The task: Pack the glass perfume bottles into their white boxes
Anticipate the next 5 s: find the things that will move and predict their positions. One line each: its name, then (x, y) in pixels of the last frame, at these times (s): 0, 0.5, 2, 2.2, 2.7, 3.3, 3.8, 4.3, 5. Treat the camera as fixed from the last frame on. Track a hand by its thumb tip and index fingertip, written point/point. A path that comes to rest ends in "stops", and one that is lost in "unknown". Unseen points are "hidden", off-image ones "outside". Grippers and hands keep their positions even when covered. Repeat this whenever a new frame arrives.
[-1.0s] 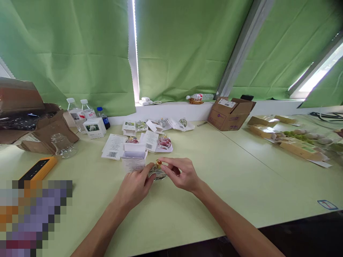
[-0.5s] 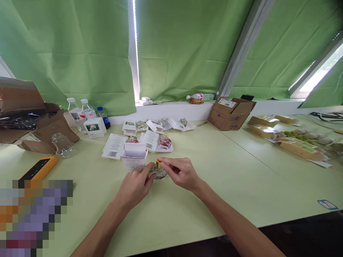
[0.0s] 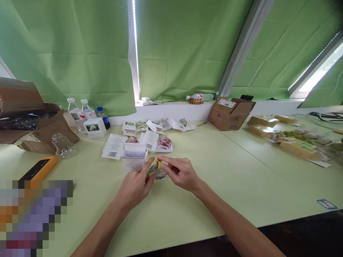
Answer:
left hand: (154, 176)/(154, 159) (154, 176)/(156, 157) (154, 175)/(156, 158) (154, 176)/(156, 158) (154, 175)/(156, 160) (154, 175)/(157, 161) (155, 175)/(158, 161) (153, 175)/(155, 160) (139, 160)/(120, 146)
right hand: (164, 167)/(159, 158) (166, 164)/(160, 159) (165, 163)/(166, 171) (165, 163)/(166, 171) (165, 164)/(168, 173) (164, 162)/(169, 173) (164, 162)/(170, 173) (165, 162)/(162, 162) (158, 176)/(162, 171)

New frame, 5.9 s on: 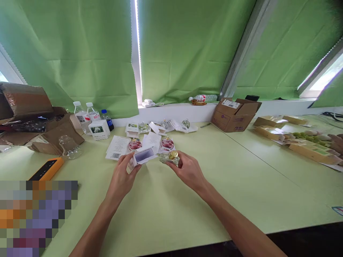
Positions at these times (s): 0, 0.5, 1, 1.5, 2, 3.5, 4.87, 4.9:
glass perfume bottle with gold cap: (170, 157) (174, 154) (167, 163) (163, 168) (160, 171) (156, 174) (153, 174) (153, 174)
white perfume box: (144, 157) (147, 160) (150, 161) (149, 164) (150, 166) (149, 169) stops
left hand: (139, 164)/(138, 155) (141, 168)/(144, 155) (143, 168)/(146, 155) (146, 169)/(146, 158) (147, 174)/(148, 157) (149, 176)/(149, 161) stops
right hand: (168, 162)/(171, 156) (173, 160)/(176, 151) (168, 168)/(167, 158) (166, 173)/(164, 160) (164, 177)/(162, 164) (162, 179)/(156, 170) (162, 180)/(155, 174) (162, 180)/(156, 174)

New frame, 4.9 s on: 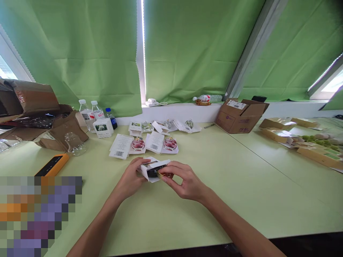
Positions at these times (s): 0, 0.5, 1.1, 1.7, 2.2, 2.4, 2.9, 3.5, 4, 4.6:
glass perfume bottle with gold cap: (156, 173) (155, 172) (154, 171) (155, 170) (156, 169) (155, 169) (154, 165) hidden hidden hidden
left hand: (151, 177)/(152, 162) (152, 177)/(153, 162) (151, 177)/(152, 162) (153, 177)/(154, 163) (156, 177)/(159, 166) (156, 177)/(160, 166) (155, 171)/(158, 162) (151, 163)/(154, 157) (151, 162)/(154, 157) (149, 162)/(151, 157)
right hand: (165, 180)/(159, 173) (164, 179)/(160, 175) (163, 182)/(157, 179) (169, 177)/(164, 175) (175, 170)/(170, 170) (175, 169)/(170, 162) (164, 173)/(166, 150) (167, 171)/(163, 153) (167, 171)/(160, 162) (166, 172)/(160, 163)

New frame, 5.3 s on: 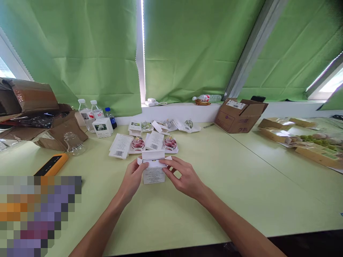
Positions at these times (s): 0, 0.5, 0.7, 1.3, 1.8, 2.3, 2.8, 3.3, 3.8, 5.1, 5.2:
left hand: (150, 162)/(152, 158) (151, 161)/(153, 158) (152, 161)/(154, 157) (153, 162)/(154, 160) (153, 162)/(155, 160) (151, 158)/(156, 156) (142, 157)/(152, 156) (147, 160)/(154, 154) stops
right hand: (166, 171)/(159, 162) (166, 171)/(159, 162) (167, 170)/(159, 162) (167, 170)/(157, 162) (166, 171)/(156, 162) (165, 170)/(165, 148) (172, 159)/(164, 154) (168, 160)/(160, 162) (166, 163)/(160, 165) (168, 162)/(163, 158) (168, 163)/(162, 159)

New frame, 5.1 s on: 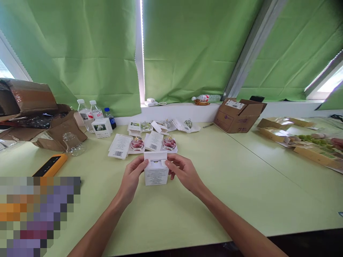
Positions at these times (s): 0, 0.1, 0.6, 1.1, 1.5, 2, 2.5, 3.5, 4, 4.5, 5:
left hand: (149, 161)/(153, 155) (149, 161)/(154, 155) (149, 160)/(153, 154) (149, 169)/(152, 154) (150, 169)/(153, 157) (151, 171)/(157, 163) (149, 162)/(158, 165) (155, 168)/(154, 158) (156, 168)/(154, 158) (154, 167)/(154, 160) (153, 166)/(154, 160)
right hand: (168, 162)/(162, 158) (168, 163)/(162, 159) (167, 161)/(161, 159) (170, 163)/(163, 155) (169, 172)/(161, 157) (166, 172)/(159, 159) (165, 166)/(158, 160) (163, 170)/(160, 158) (163, 169)/(162, 156) stops

